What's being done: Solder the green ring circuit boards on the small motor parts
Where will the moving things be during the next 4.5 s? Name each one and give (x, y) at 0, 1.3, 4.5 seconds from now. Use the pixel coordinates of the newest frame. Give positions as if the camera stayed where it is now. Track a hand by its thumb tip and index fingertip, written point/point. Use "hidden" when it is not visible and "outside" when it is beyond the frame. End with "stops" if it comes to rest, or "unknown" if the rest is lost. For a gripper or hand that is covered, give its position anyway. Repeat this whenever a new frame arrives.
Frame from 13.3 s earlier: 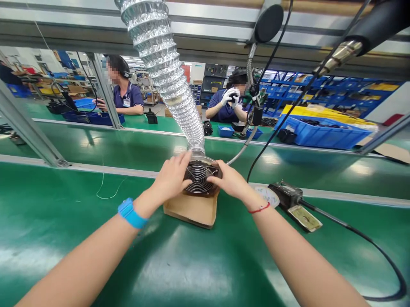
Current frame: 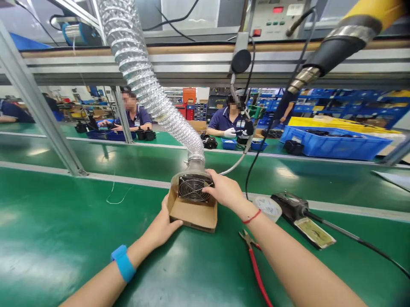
left hand: (185, 218)/(173, 191) (182, 188)/(175, 182) unknown
right hand: (203, 185)/(205, 176) (213, 208)/(217, 186) (201, 252)/(201, 244)

